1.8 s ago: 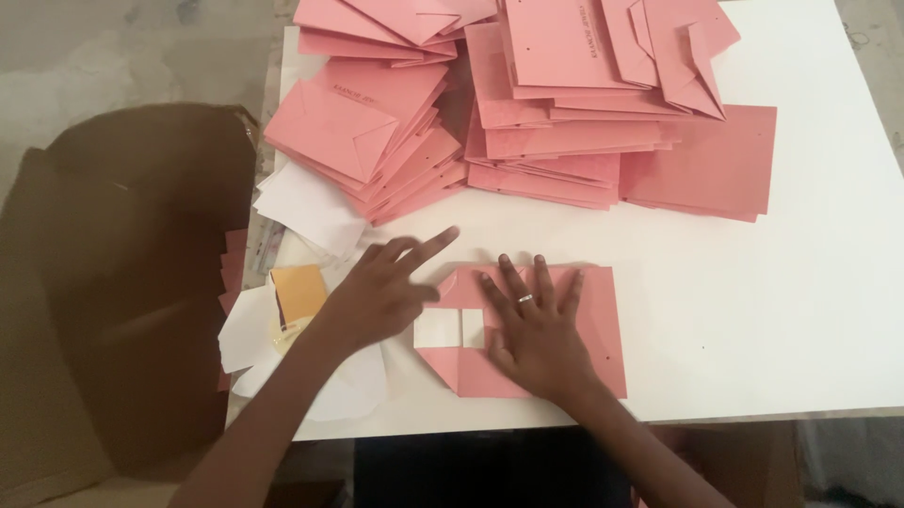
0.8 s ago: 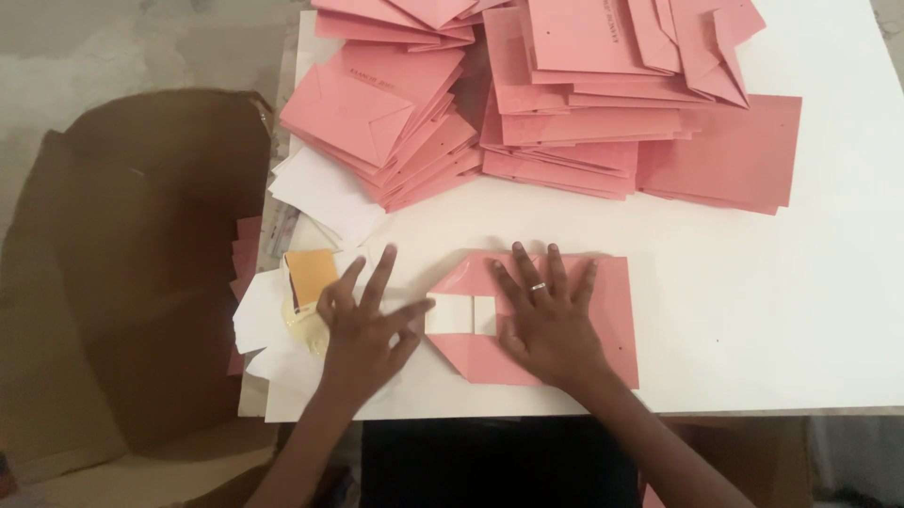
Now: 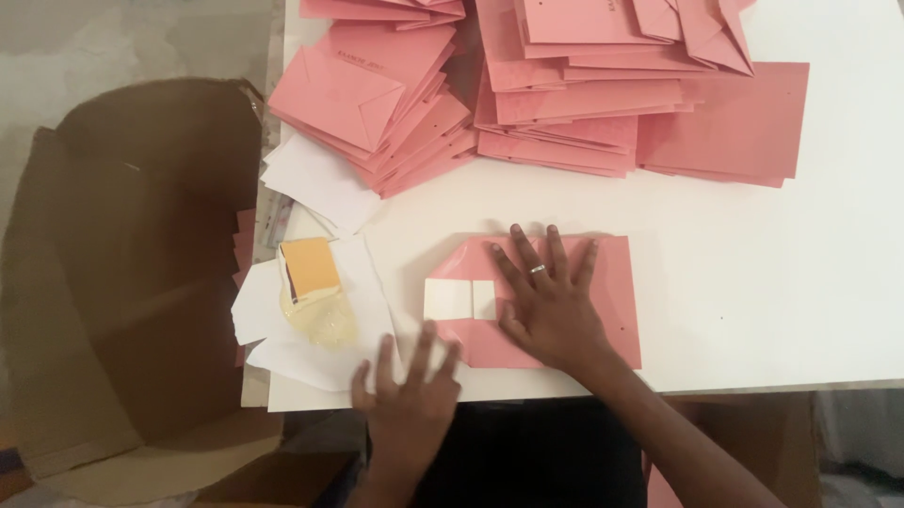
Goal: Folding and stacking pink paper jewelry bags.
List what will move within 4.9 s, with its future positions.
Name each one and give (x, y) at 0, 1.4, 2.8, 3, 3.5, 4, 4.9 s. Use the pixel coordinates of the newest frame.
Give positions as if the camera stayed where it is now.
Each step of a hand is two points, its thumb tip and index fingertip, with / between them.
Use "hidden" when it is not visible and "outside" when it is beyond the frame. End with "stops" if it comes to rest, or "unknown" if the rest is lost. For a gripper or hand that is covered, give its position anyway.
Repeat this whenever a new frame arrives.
pink paper jewelry bag: (599, 14) (599, 14) (520, 345) (550, 330) (544, 317) (554, 308) (551, 304)
left hand: (447, 370)/(446, 339) (492, 308)/(456, 255) (515, 318)/(492, 269) (536, 304)/(487, 262) (542, 297)/(491, 261) (532, 319)/(460, 263) (509, 327)/(495, 280)
right hand: (501, 306)/(497, 245) (507, 300)/(500, 253) (507, 296)/(515, 242) (533, 297)/(551, 232) (587, 258)/(591, 234) (571, 251)/(571, 240) (522, 280)/(516, 236)

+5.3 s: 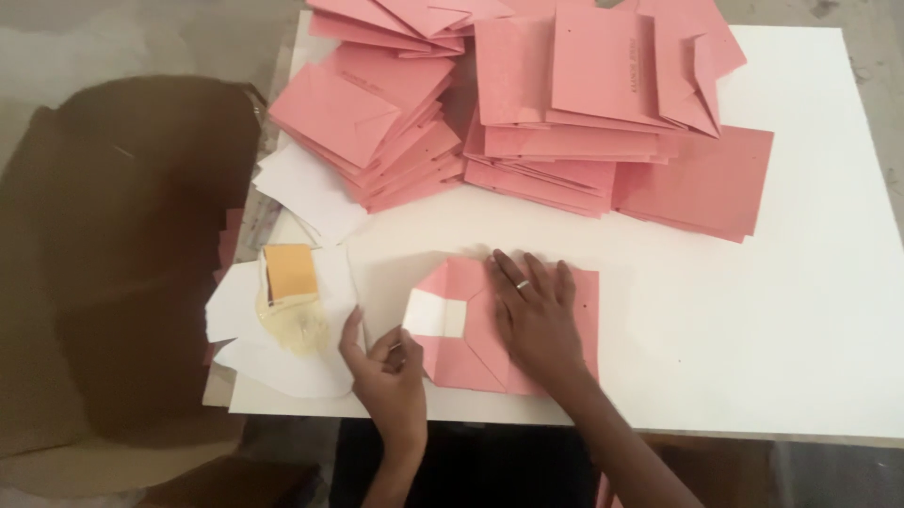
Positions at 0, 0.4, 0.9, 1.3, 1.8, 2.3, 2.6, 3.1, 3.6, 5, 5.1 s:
left hand: (409, 334)/(358, 309) (422, 339)/(414, 291) (310, 364)/(283, 329) (315, 363)/(297, 344) (429, 292)/(446, 262) (419, 294)/(442, 269) (399, 304)/(421, 287) (416, 275)/(438, 273) (378, 329)/(412, 303) (399, 371)/(409, 341) (398, 365)/(405, 336)
right hand: (497, 300)/(494, 259) (481, 311)/(482, 262) (472, 316)/(476, 264) stops

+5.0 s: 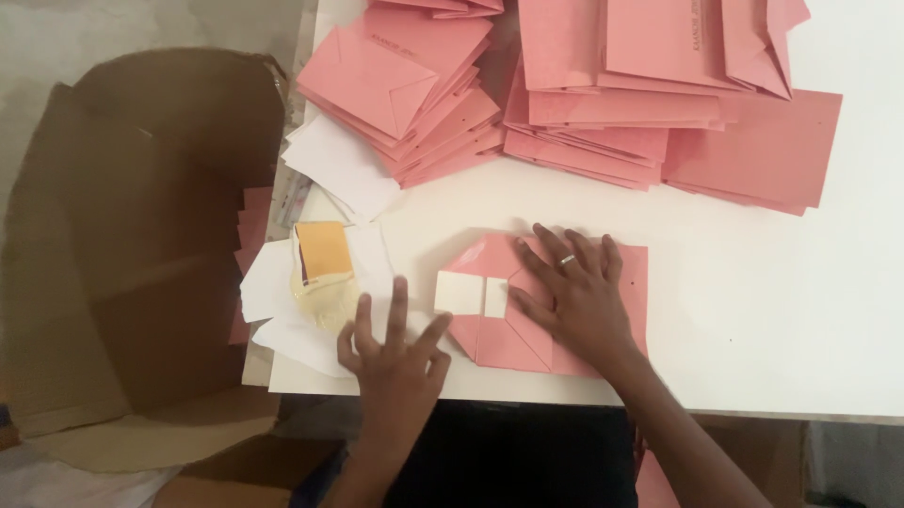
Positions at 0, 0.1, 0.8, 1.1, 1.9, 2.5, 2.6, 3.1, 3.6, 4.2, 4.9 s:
pink paper jewelry bag: (692, 31) (692, 31) hidden hidden (690, 25) (584, 302) (583, 306) (597, 337) (580, 316) (568, 318) (555, 311)
left hand: (439, 354)/(450, 324) (438, 348)/(446, 318) (485, 302)/(441, 255) (508, 314)/(489, 253) (621, 77)/outside (665, 433)/(666, 413) (665, 393)/(685, 362) (551, 320)/(566, 257) (540, 319)/(488, 260) (550, 301)/(492, 258) (551, 300)/(489, 262)
right hand: (514, 296)/(520, 243) (514, 296)/(520, 243) (533, 288)/(525, 241) (517, 298)/(535, 239) (511, 302)/(507, 266) (500, 304)/(501, 280) (505, 302)/(504, 276) (537, 305)/(534, 280) (556, 295)/(551, 256) (602, 257)/(596, 231) (604, 261)/(601, 243)

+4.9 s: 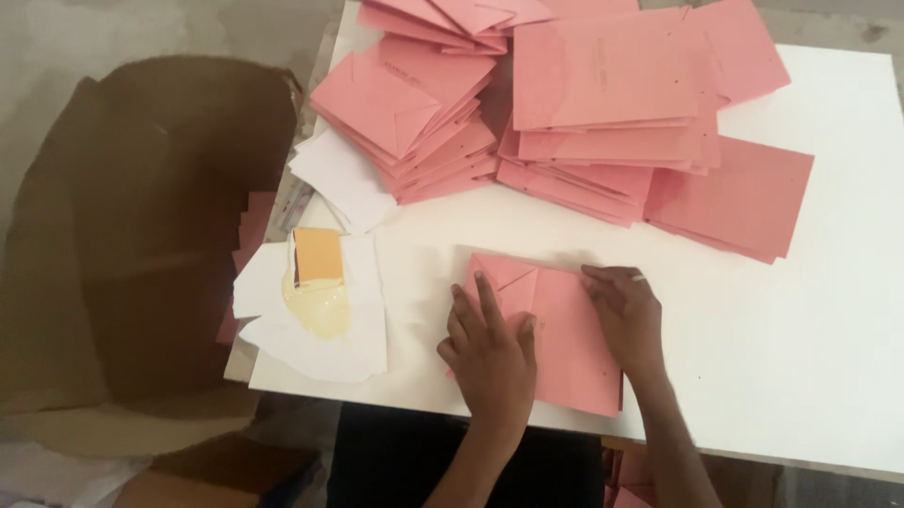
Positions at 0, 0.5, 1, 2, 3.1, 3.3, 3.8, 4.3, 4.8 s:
left hand: (535, 320)/(479, 277) (534, 318)/(478, 278) (488, 338)/(445, 271) (514, 392)/(472, 306) (347, 344)/(316, 313) (342, 349)/(321, 328) (447, 297)/(460, 262) (455, 281)/(474, 262) (430, 285)/(457, 273)
right hand: (588, 287)/(587, 270) (551, 287)/(554, 254) (526, 292)/(527, 256) (519, 299)/(514, 261) (512, 309)/(502, 268) stops

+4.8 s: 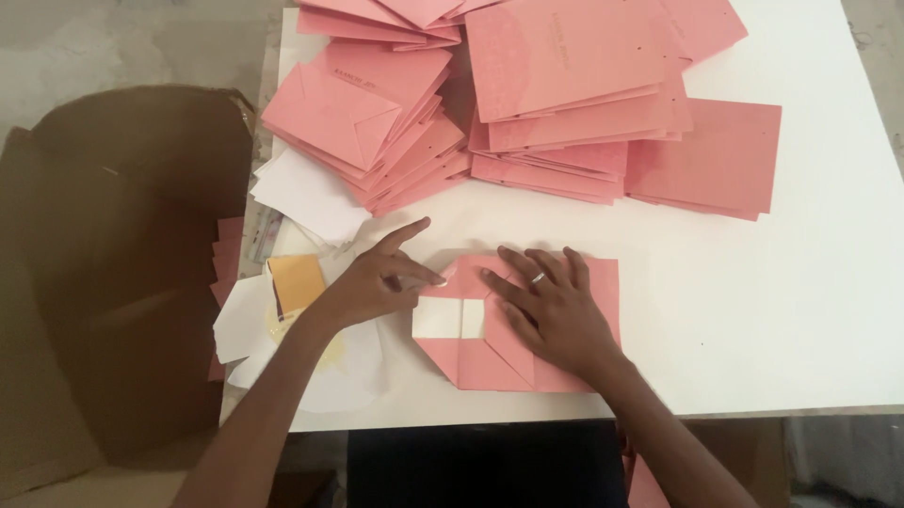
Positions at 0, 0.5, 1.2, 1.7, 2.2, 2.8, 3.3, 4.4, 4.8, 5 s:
pink paper jewelry bag: (525, 323) (523, 322) (526, 323) (524, 321) (524, 326) (527, 323) (528, 323) (542, 323) stops
pink paper jewelry bag: (565, 51) (565, 51) (565, 51) (565, 51) (565, 51) (565, 51) (565, 51) (565, 51) (578, 44) (595, 39)
left hand: (412, 298)/(438, 281) (430, 285)/(454, 271) (394, 341)/(426, 302) (389, 357)/(417, 339) (401, 370)/(422, 333) (426, 401)/(443, 364) (436, 395)/(444, 370) (500, 321)/(447, 259) (504, 115)/(537, 41) (520, 103)/(561, 20)
right hand: (503, 308)/(483, 270) (502, 310)/(482, 270) (503, 308)/(485, 272) (503, 309)/(483, 271) (504, 312)/(485, 273) (503, 310)/(486, 272) (504, 309)/(487, 271) (500, 312)/(513, 252) stops

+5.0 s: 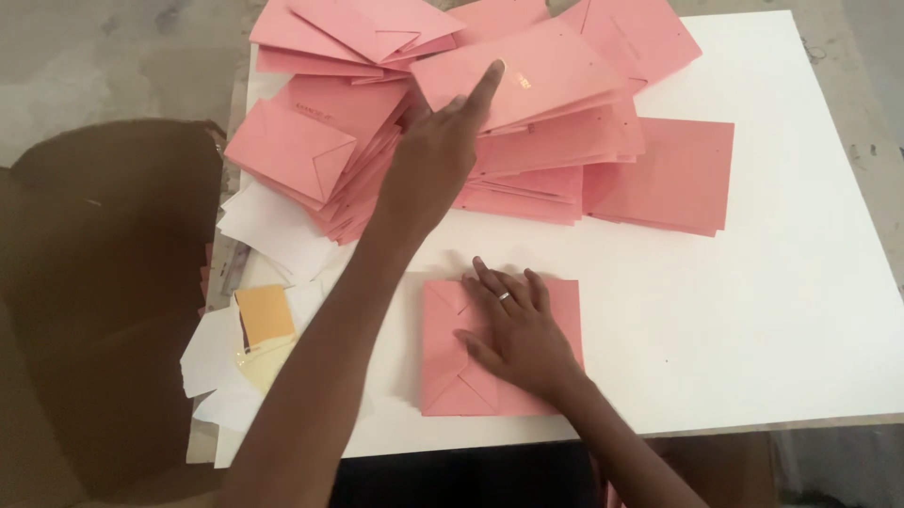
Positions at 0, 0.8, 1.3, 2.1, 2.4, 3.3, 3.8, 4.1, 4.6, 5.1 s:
pink paper jewelry bag: (516, 75) (527, 342) (518, 344) (508, 341) stops
pink paper jewelry bag: (314, 135) (314, 135) (314, 135) (314, 135) (314, 135) (314, 135) (314, 135) (319, 137) (329, 147) (329, 151)
pink paper jewelry bag: hidden (531, 106) (531, 106) (531, 106) (531, 106) (531, 106) (531, 106) (531, 106) (531, 106) (529, 125)
left hand: (464, 131)/(489, 54) (453, 313)/(382, 275) (500, 312)/(413, 279) (470, 343)/(408, 289) (461, 369)/(428, 304) (450, 378)/(429, 310) (449, 361)/(396, 293) (365, 176)/(265, 105) (386, 212)/(353, 124) (474, 186)/(505, 129)
right hand: (461, 335)/(471, 277) (486, 306)/(499, 251) (557, 280)/(560, 239) (498, 308)/(480, 278) (485, 317)/(475, 277) (485, 319)/(477, 278) (466, 334)/(479, 276) stops

